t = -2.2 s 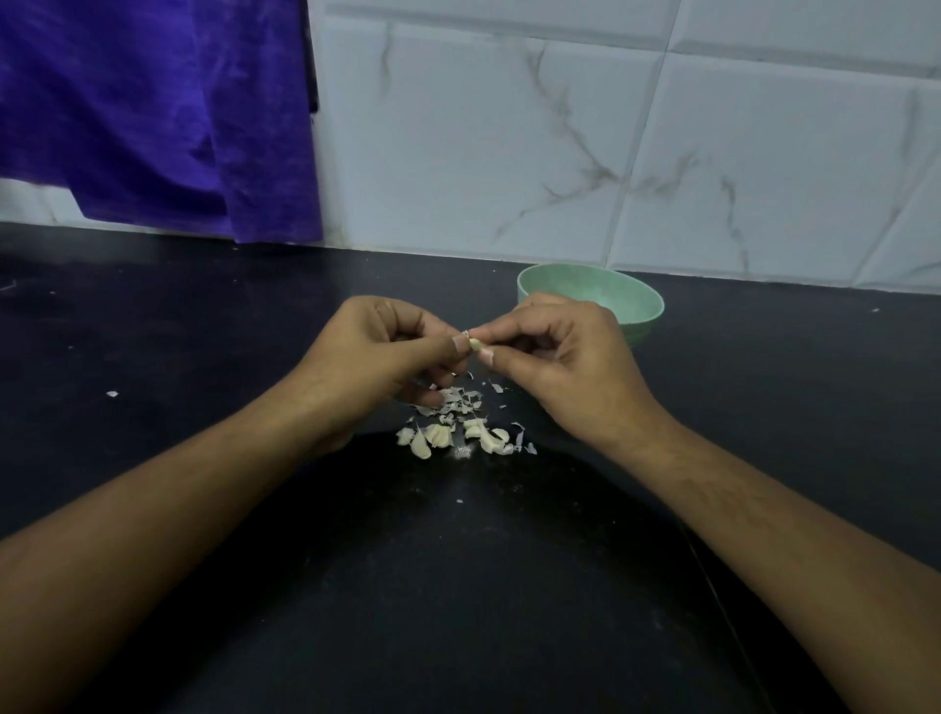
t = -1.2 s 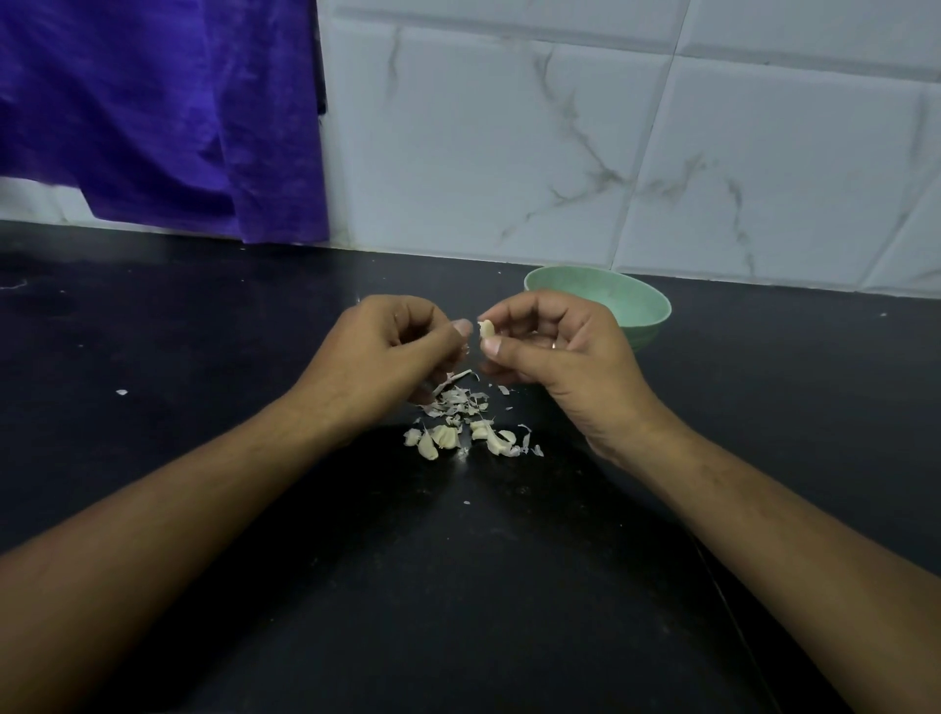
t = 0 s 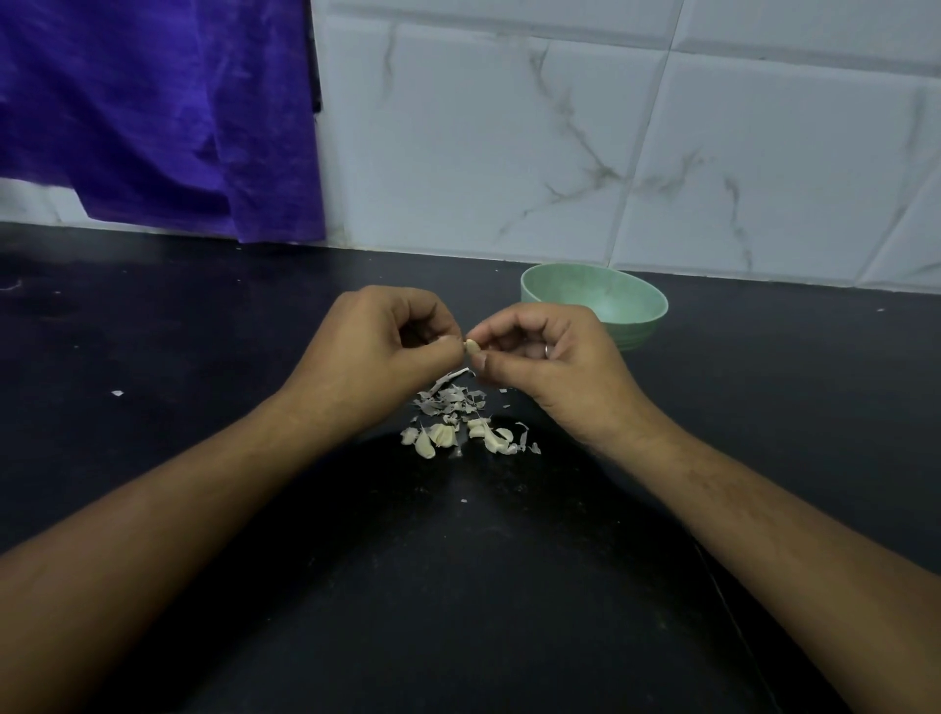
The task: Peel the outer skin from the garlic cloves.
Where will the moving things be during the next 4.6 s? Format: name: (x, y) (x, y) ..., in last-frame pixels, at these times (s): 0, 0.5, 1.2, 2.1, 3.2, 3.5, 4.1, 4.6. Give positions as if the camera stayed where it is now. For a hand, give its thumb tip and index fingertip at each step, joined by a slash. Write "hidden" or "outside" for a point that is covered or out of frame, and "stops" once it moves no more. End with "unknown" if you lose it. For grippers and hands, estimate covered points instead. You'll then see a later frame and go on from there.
small pale garlic clove: (472, 347) (491, 326) (481, 337) (478, 333) (485, 324) stops
left hand: (466, 346)/(459, 355) (455, 329)/(448, 361) (463, 341)/(467, 349) (461, 345)/(461, 363) (450, 344)/(451, 338) (460, 335)/(441, 346) (459, 336)/(448, 339) (452, 334)/(449, 347)
right hand: (474, 358)/(474, 347) (491, 342)/(496, 325) (490, 347)/(495, 337) (490, 339)/(482, 321) (490, 338)/(483, 321) stops

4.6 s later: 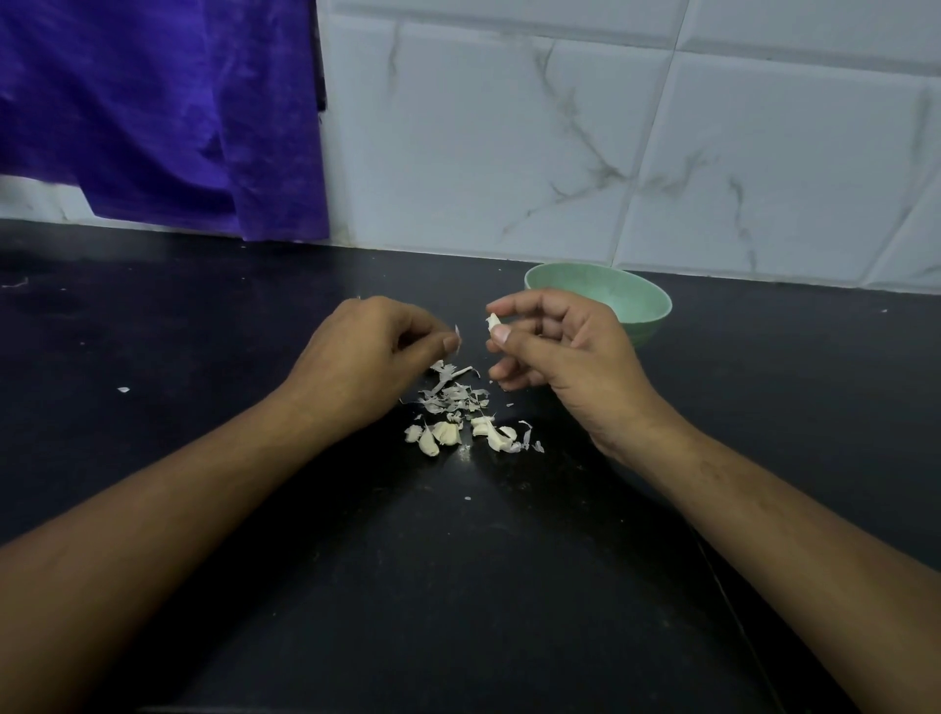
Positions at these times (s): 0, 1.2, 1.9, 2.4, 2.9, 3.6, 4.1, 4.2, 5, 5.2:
small pale garlic clove: (494, 322) (490, 326) (492, 326) (483, 338) (483, 338) (482, 333) (486, 339) (483, 340) (486, 337) (483, 344)
left hand: (456, 333)/(452, 347) (433, 339)/(404, 347) (461, 339)/(433, 341) (478, 331)/(469, 342) (474, 332)/(473, 336) (463, 328)/(467, 337) (476, 345)/(466, 348) (471, 346)/(463, 349) (473, 343)/(475, 342) (473, 349)/(469, 353)
right hand: (499, 334)/(493, 317) (495, 337)/(490, 319) (498, 337)/(493, 319) (487, 351)/(488, 337) (486, 352)/(489, 342) (487, 346)/(487, 338) (487, 350)/(489, 336) (484, 351)/(487, 339) (493, 342)/(498, 333) (491, 350)/(497, 339)

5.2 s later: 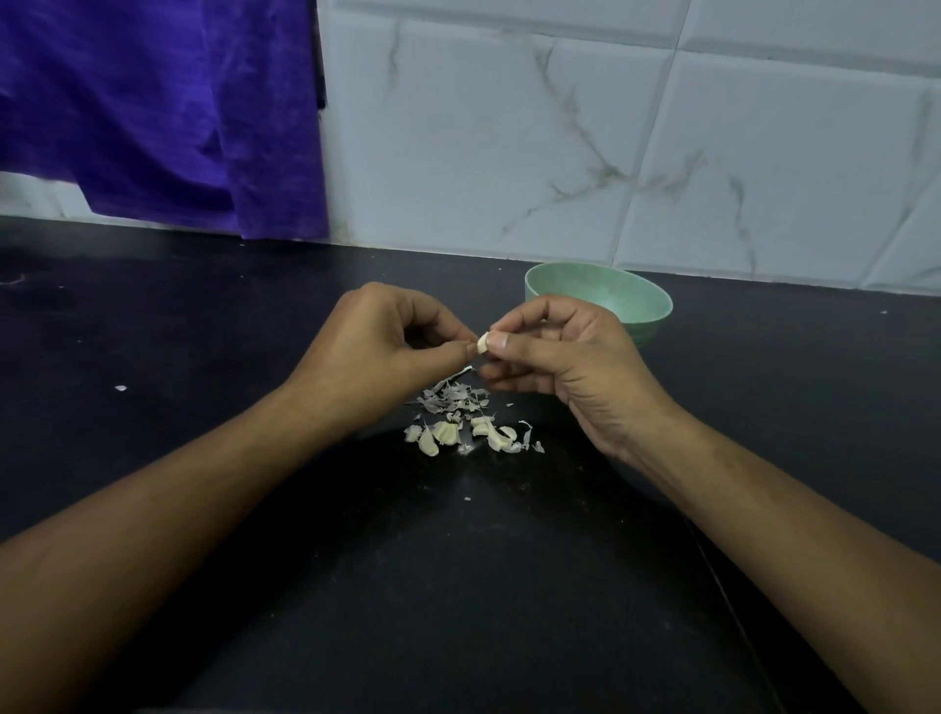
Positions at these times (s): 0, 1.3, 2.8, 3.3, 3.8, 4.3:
left hand: (473, 348)/(469, 352) (476, 335)/(468, 346) (468, 332)/(469, 341) (466, 328)/(463, 343) (470, 326)/(473, 334) (474, 341)/(470, 345)
right hand: (492, 349)/(497, 338) (493, 337)/(479, 331) (490, 347)/(486, 333) (485, 345)/(481, 335) (492, 337)/(483, 316) (488, 352)/(482, 338)

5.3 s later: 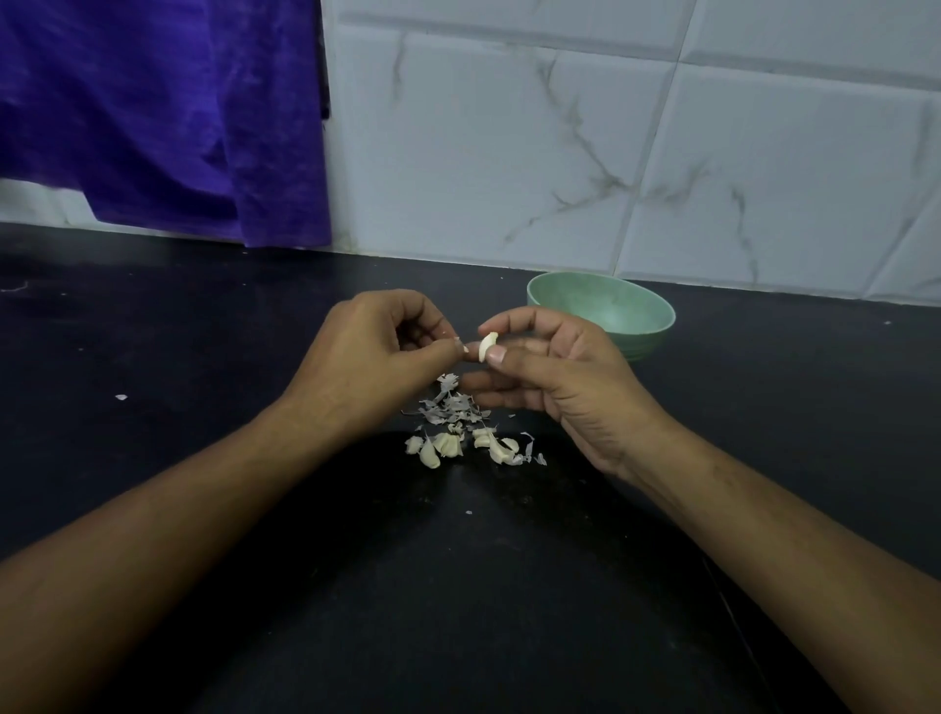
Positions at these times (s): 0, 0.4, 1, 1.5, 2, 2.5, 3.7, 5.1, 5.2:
left hand: (456, 341)/(454, 346) (460, 344)/(468, 348) (473, 335)/(472, 346) (475, 337)/(471, 345) (483, 328)/(479, 336) (476, 336)/(471, 344) (476, 339)/(479, 352) (471, 349)/(466, 372) (459, 341)/(461, 364)

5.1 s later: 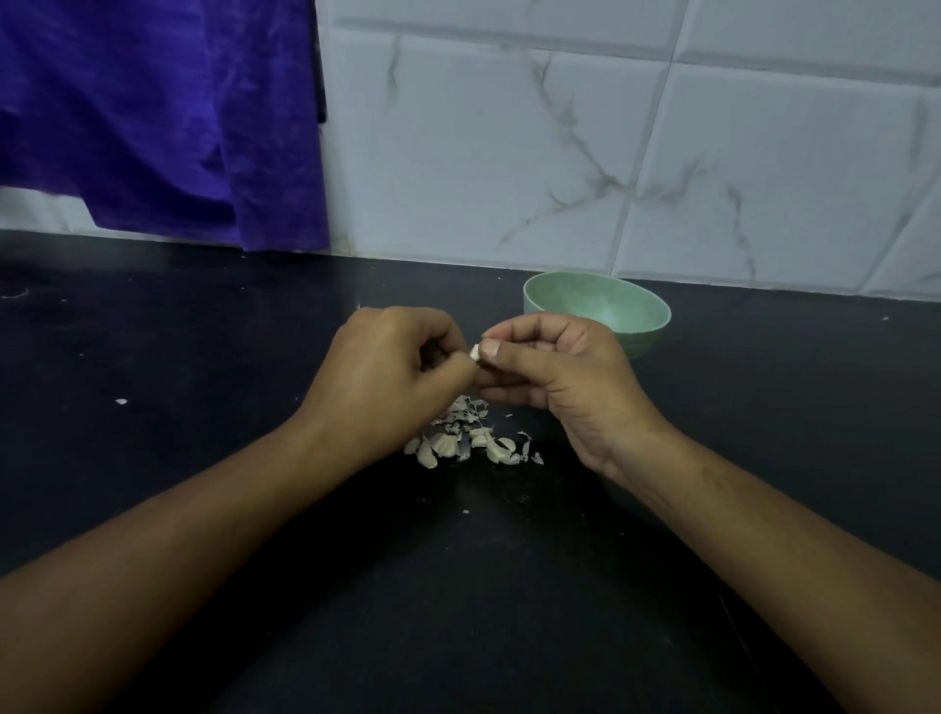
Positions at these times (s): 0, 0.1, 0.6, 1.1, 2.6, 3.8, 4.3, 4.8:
small pale garlic clove: (476, 352) (473, 353) (482, 348) (481, 343) (486, 333) stops
left hand: (466, 350)/(462, 372) (455, 342)/(457, 364) (480, 347)/(472, 354) (470, 342)/(470, 350) (472, 343)/(476, 332) (475, 340)/(476, 331) (481, 331)/(473, 332) (482, 335)/(468, 335)
right hand: (487, 354)/(486, 348) (485, 353)/(483, 345) (490, 354)/(491, 345) (486, 349)/(491, 339) (491, 345)/(496, 332) (492, 349)/(494, 330) (491, 344)/(487, 324) (492, 341)/(485, 325)

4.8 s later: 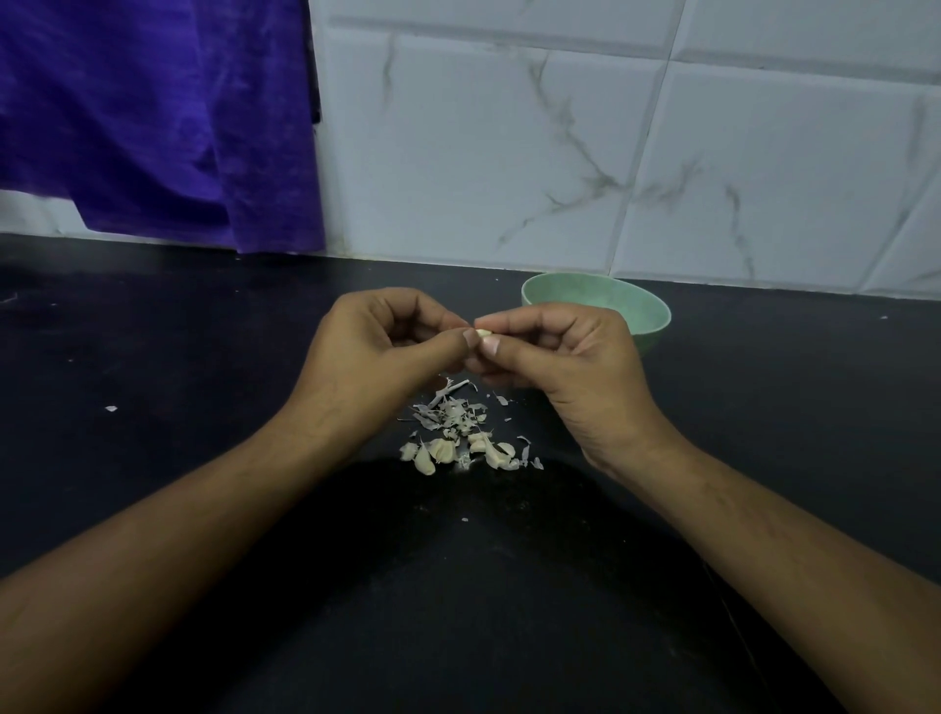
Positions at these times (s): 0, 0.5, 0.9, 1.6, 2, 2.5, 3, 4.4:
small pale garlic clove: (484, 336) (480, 334) (483, 342) (476, 340) (480, 341) (477, 348) (501, 327) hidden
left hand: (479, 339)/(465, 339) (479, 337)/(472, 337) (473, 345)/(479, 343) (460, 346)/(472, 335) (454, 349)/(459, 341) (468, 349)/(465, 350) (446, 342)/(466, 343) (453, 360)/(466, 354)
right hand: (490, 344)/(482, 328) (493, 341)/(485, 332) (497, 343)/(489, 342) (490, 347)/(491, 340) (487, 346)/(486, 344) (480, 366)/(475, 355) (510, 331)/(495, 323) (500, 457)/(492, 431)

